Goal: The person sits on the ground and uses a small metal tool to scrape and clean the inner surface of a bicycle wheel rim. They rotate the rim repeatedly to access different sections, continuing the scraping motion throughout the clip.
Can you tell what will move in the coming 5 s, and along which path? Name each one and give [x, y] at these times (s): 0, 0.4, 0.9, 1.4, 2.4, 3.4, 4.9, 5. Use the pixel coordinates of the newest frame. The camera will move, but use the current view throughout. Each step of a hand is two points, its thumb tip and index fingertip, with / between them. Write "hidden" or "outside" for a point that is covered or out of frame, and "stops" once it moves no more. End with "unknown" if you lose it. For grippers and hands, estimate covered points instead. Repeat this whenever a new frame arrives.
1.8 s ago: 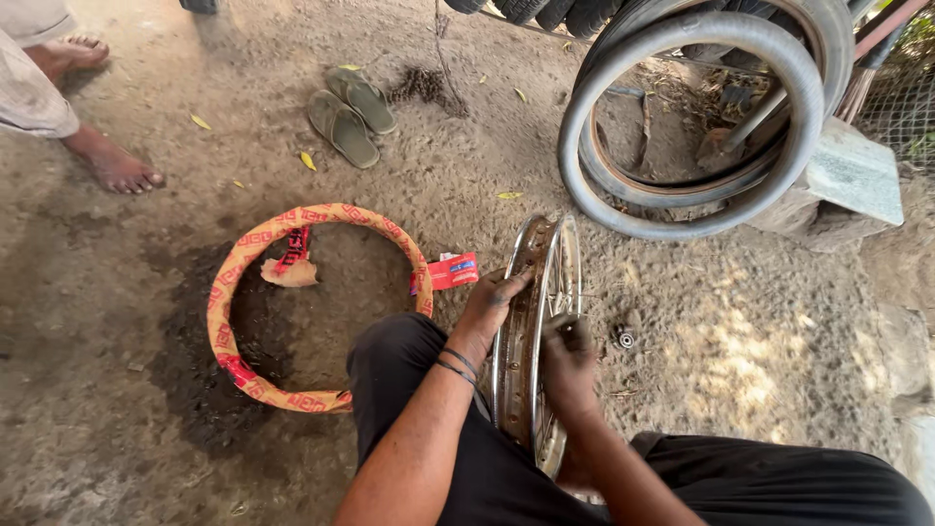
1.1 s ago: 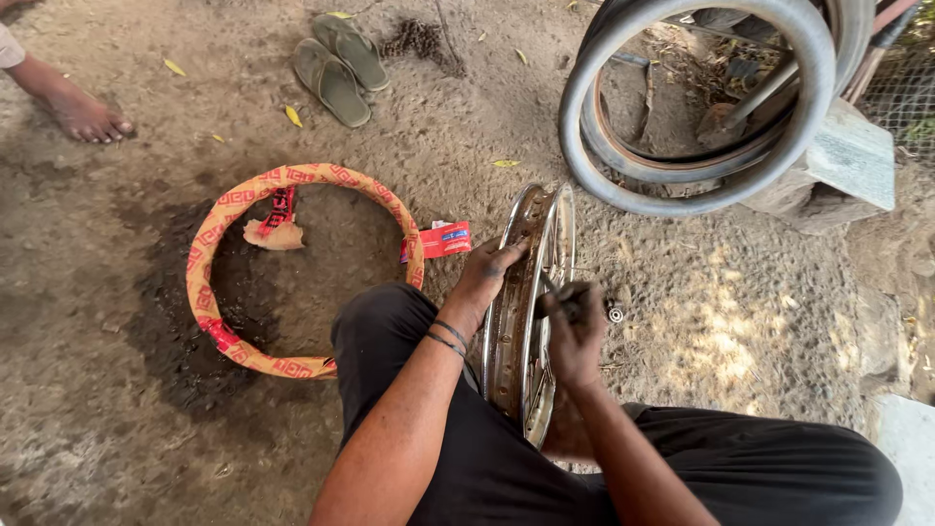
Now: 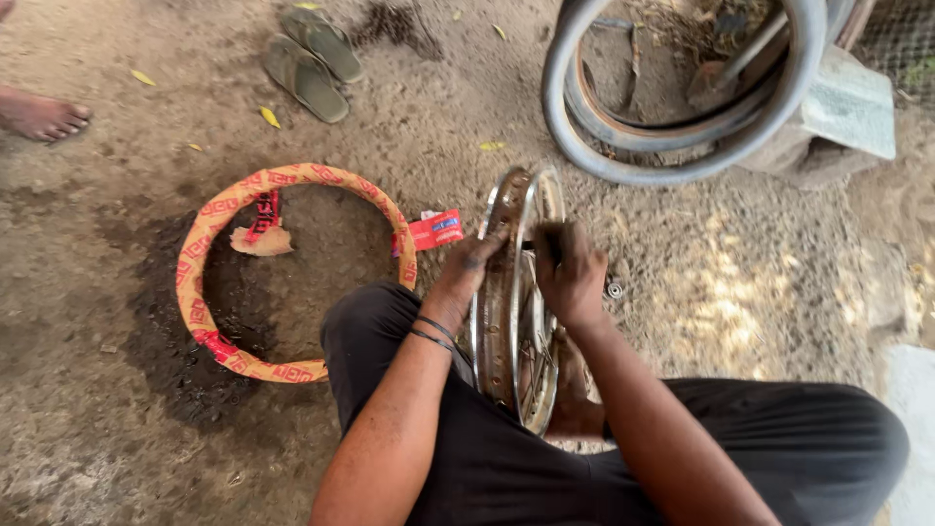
small flat metal tool: [530, 245] hidden hidden hidden hidden [528, 271] [516, 270] [516, 270]
left hand: [500, 238]/[496, 258] [490, 243]/[502, 244] [487, 247]/[493, 238] [493, 256]/[494, 249] [478, 252]/[486, 244] [478, 255]/[488, 243] [490, 246]/[495, 236] [490, 246]/[496, 236]
right hand: [543, 232]/[548, 236] [520, 300]/[514, 296] [535, 235]/[544, 219] [557, 260]/[562, 252] [507, 307]/[516, 310] [517, 265]/[504, 262] [514, 262]/[494, 250] [514, 262]/[494, 249]

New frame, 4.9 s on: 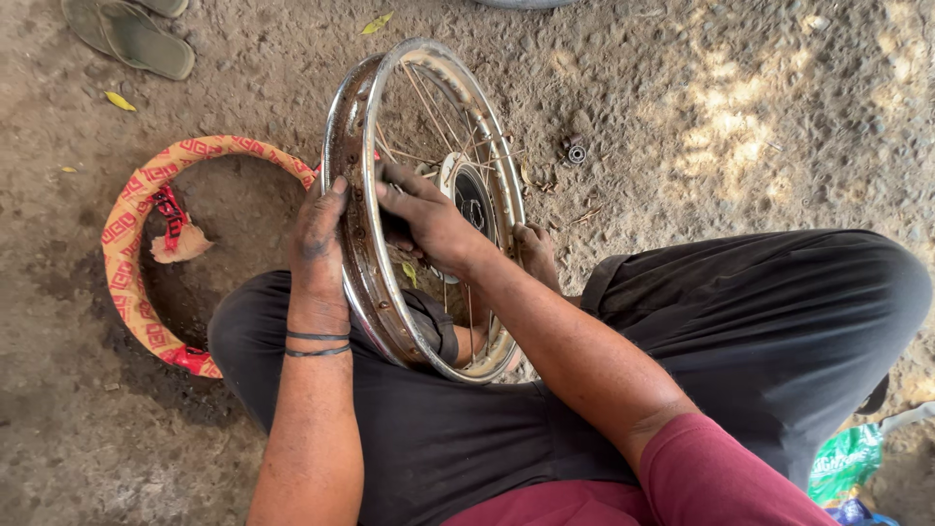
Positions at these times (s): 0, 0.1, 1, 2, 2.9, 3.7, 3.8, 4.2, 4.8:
chrome spoked wheel rim: [427, 213] [424, 212] [413, 232] [443, 235] [426, 247] [427, 246] [434, 249] [436, 243] [436, 240]
small flat metal tool: [393, 188] [392, 189] hidden hidden [390, 209] stops
left hand: [333, 181]/[348, 156] [332, 182]/[348, 158] [339, 198]/[325, 168] [345, 225]/[348, 200] [352, 224]/[346, 208] [347, 222]/[344, 209] [345, 222]/[343, 208] [342, 225]/[341, 215] [337, 224]/[339, 210]
right hand: [379, 184]/[361, 172] [378, 185]/[360, 171] [372, 245]/[353, 213] [370, 207]/[357, 221] [370, 208]/[353, 212] [371, 208]/[354, 208] [373, 209]/[357, 208] [365, 209]/[353, 209] [362, 208]/[351, 218]

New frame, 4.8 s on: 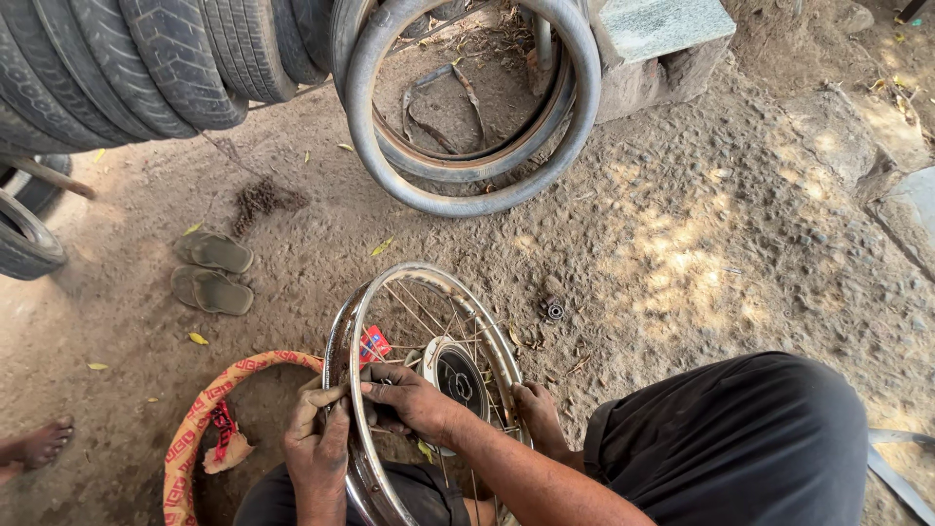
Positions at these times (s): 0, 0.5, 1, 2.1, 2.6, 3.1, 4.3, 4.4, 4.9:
chrome spoked wheel rim: [427, 399] [428, 398] [428, 398] [393, 391] [428, 396] [415, 400] [395, 399] [399, 403] [410, 396]
small flat metal tool: [384, 381] [386, 380] hidden hidden [399, 356] [385, 337] hidden hidden [366, 333]
left hand: [345, 401]/[346, 390] [345, 395]/[342, 397] [329, 387]/[336, 391] [320, 372]/[341, 362] [366, 350]/[373, 334] [350, 342]/[369, 354] [359, 337]/[376, 350] stops
right hand: [363, 385]/[357, 394] [365, 382]/[360, 390] [385, 404]/[383, 394] [510, 307]/[511, 318] [400, 329]/[403, 340] [394, 311]/[392, 325] [388, 234]/[393, 255] [372, 222]/[381, 240] [359, 305]/[370, 299]

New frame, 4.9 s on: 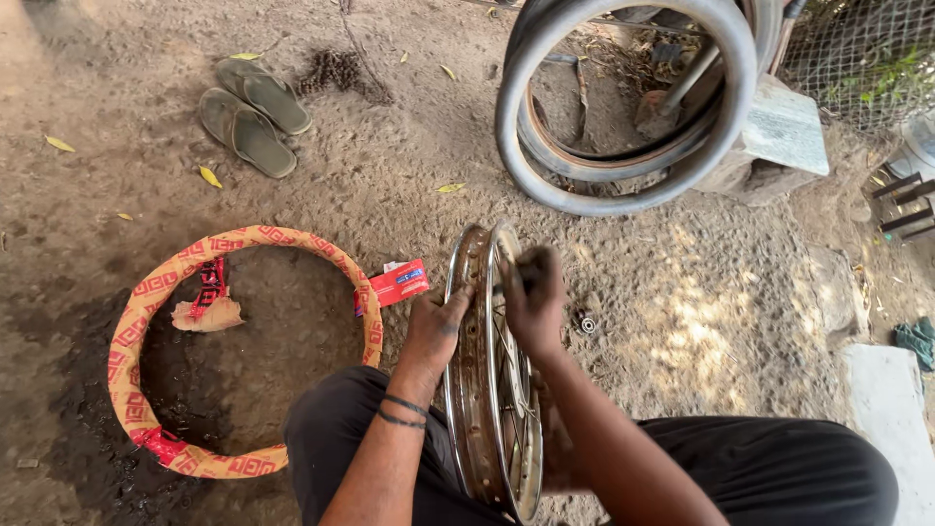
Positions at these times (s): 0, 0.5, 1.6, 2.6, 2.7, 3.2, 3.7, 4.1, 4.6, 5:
small flat metal tool: [498, 289] hidden [504, 288] hidden hidden hidden hidden [504, 308] [505, 287] [505, 295]
right hand: [509, 260]/[521, 261] [491, 350]/[496, 345] [520, 265]/[525, 266] [494, 352]/[489, 349] [495, 357]/[486, 350] [500, 249]/[502, 246] [508, 329]/[508, 338] [517, 307]/[515, 316] [517, 275]/[524, 278] [492, 363]/[494, 361]

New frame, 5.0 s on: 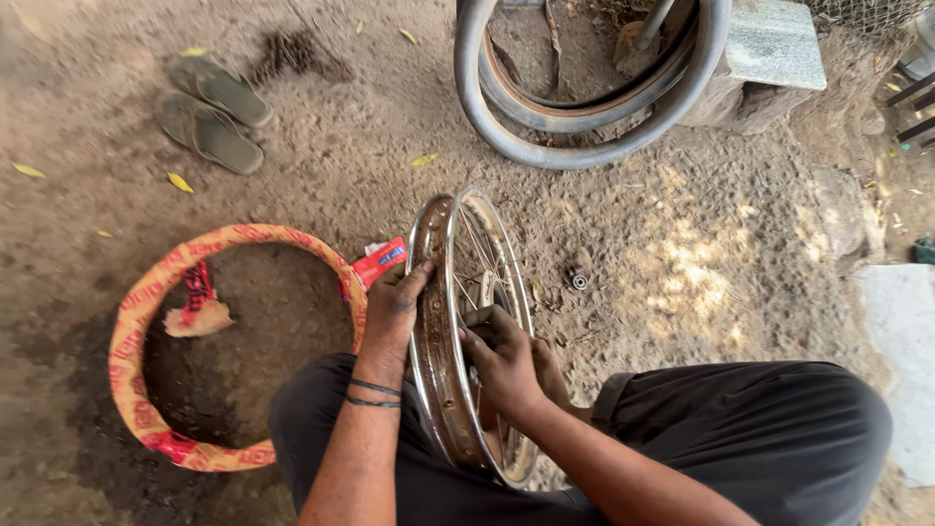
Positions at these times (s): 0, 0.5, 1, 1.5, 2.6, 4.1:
small flat metal tool: [466, 264] [469, 273] [471, 282] hidden [454, 285] [458, 286]
left hand: [424, 267]/[434, 269] [423, 266]/[429, 266] [424, 271]/[431, 269] [424, 271]/[432, 269] [407, 278]/[421, 277] [406, 273]/[417, 277]
right hand: [465, 334]/[469, 332] [478, 268]/[475, 274] [484, 270]/[489, 270] [469, 223]/[474, 219] [475, 278]/[480, 278] [483, 290]/[474, 290]

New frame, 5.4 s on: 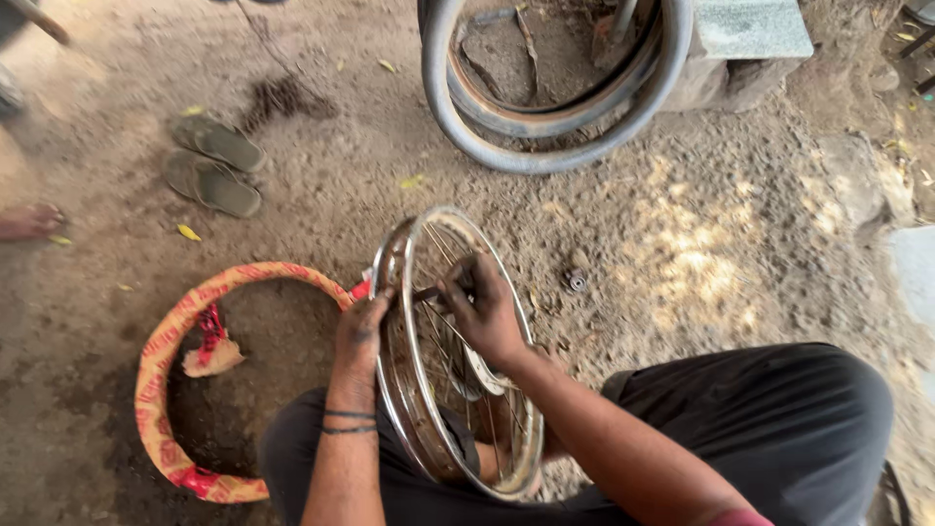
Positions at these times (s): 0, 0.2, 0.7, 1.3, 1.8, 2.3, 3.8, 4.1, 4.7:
chrome spoked wheel rim: [459, 352] [455, 355] [458, 354] [463, 352] [448, 330] [458, 348] [465, 336] [448, 321] [546, 359]
small flat metal tool: [428, 294] [427, 309] hidden hidden hidden hidden hidden [426, 329] [591, 196]
left hand: [380, 296]/[393, 292] [381, 298]/[393, 293] [383, 299]/[394, 292] [387, 299]/[399, 293] [386, 294]/[399, 292] [383, 295]/[397, 291] [387, 295]/[402, 291] [402, 289]/[417, 287] [515, 270]/[523, 255]
right hand: [441, 281]/[447, 281] [442, 315]/[449, 313] [441, 308]/[444, 304] [491, 400]/[497, 373] [494, 395]/[506, 359] [422, 258]/[427, 268] [438, 262]/[445, 249] [447, 324]/[453, 317] [586, 200]/[599, 197]

